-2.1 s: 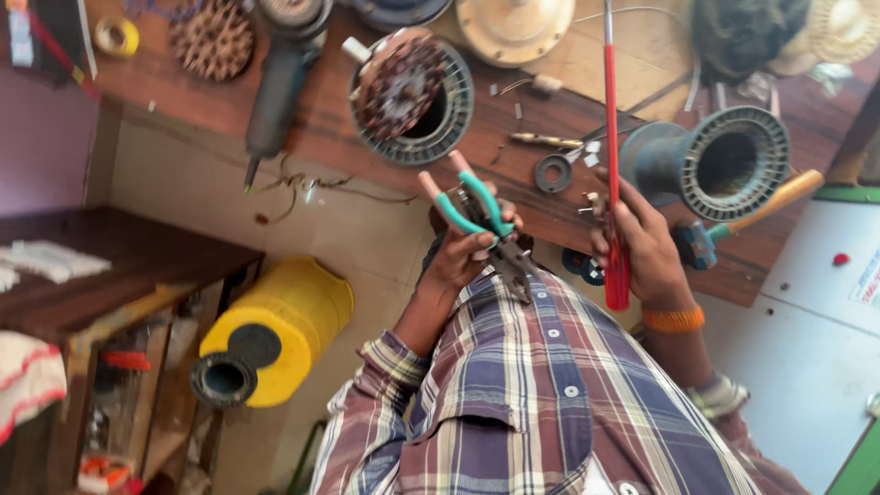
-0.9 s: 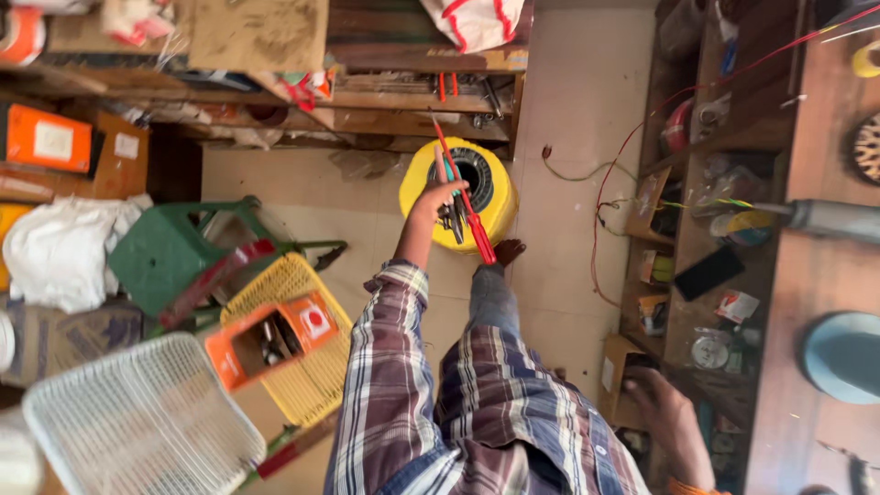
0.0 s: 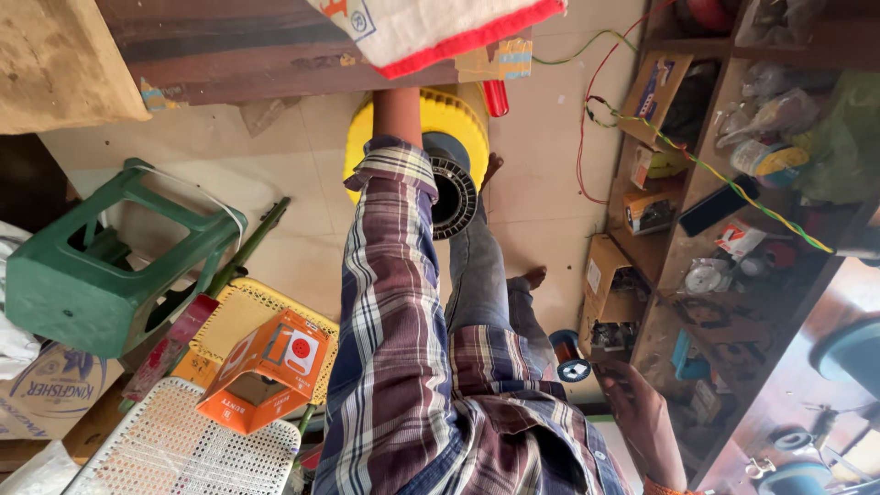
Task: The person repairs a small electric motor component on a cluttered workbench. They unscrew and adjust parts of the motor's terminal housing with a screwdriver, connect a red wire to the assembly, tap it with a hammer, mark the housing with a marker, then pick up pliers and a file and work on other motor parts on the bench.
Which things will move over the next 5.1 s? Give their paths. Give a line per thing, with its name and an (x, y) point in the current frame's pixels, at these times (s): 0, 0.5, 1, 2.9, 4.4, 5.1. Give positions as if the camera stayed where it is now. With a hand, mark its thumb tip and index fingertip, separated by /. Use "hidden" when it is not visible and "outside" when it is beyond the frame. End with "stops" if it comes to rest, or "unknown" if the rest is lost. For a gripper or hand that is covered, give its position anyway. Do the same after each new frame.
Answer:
long red screwdriver: (494, 91) (481, 90) hidden (468, 61) stops
orange-handled cutting pliers: hidden hidden hidden hidden outside (774, 424)
left hand: outside/(458, 4) outside outside unknown
right hand: (609, 382)/(611, 364) (610, 376)/(612, 357) (614, 356)/(611, 344) (606, 350)/(606, 335) outside (796, 425)/(795, 423)

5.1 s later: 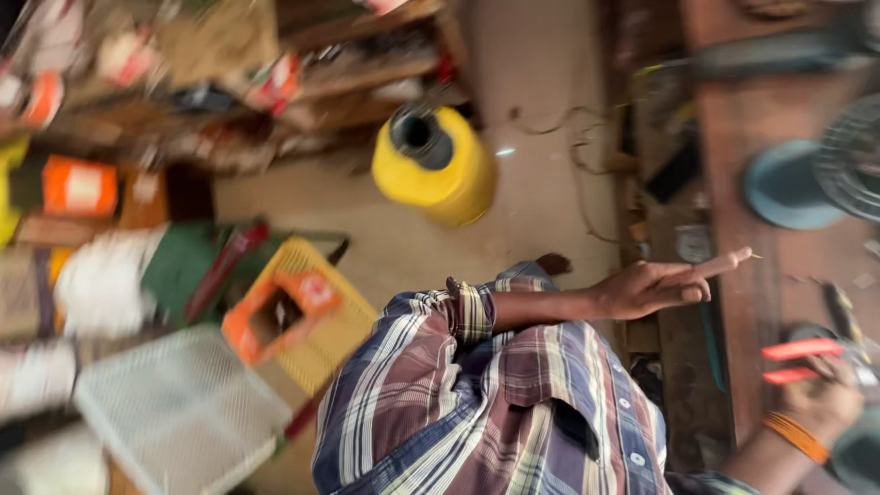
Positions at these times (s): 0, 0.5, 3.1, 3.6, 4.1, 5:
orange-handled cutting pliers: (814, 359) hidden hidden hidden hidden outside
left hand: (692, 302)/(712, 279) (517, 205)/(510, 191) (422, 231)/(443, 224) (415, 238)/(438, 227) (408, 216)/(425, 215) (560, 238)/(564, 239)

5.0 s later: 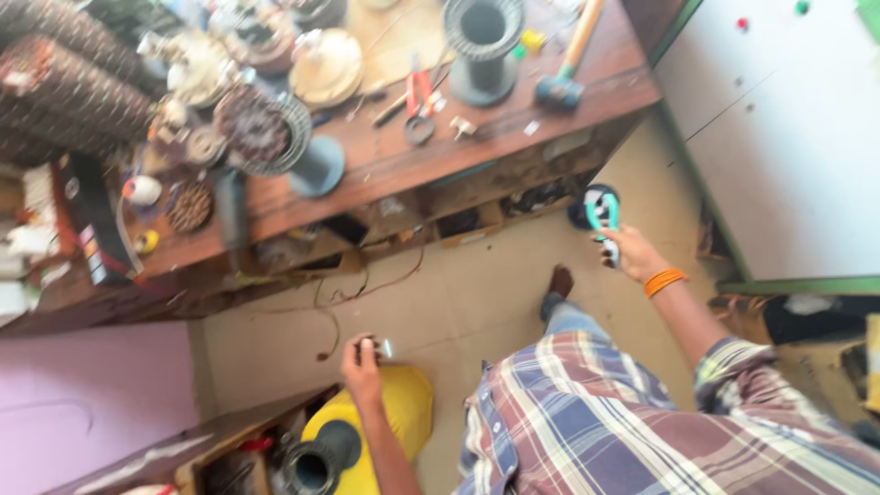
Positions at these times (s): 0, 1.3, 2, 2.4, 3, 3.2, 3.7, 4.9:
teal-handled pliers: (604, 227) (397, 202) (439, 202) (380, 185) (357, 154) stops
file with yellow-green handle: hidden hidden (474, 22) (474, 22) (474, 22) (474, 22) (474, 22) (394, 130)
dark cloth: hidden outside outside outside outside outside outside (374, 32)
small dark metal part: (371, 348) (420, 207) (465, 196) (425, 182) (365, 161) (399, 162) (425, 169) (376, 188)
left hand: (368, 333)/(371, 328) (406, 179)/(407, 183) (446, 179)/(448, 183) (390, 163)/(371, 176) (367, 147)/(363, 145) (401, 148)/(398, 148) (433, 154)/(438, 160) (377, 170)/(381, 171)
right hand: (592, 217)/(588, 214) (492, 34)/(491, 15) (488, 60)/(478, 21) (481, 74)/(477, 52) (467, 63)/(466, 47) (480, 66)/(480, 51) (485, 45)/(491, 5) (398, 143)/(383, 125)

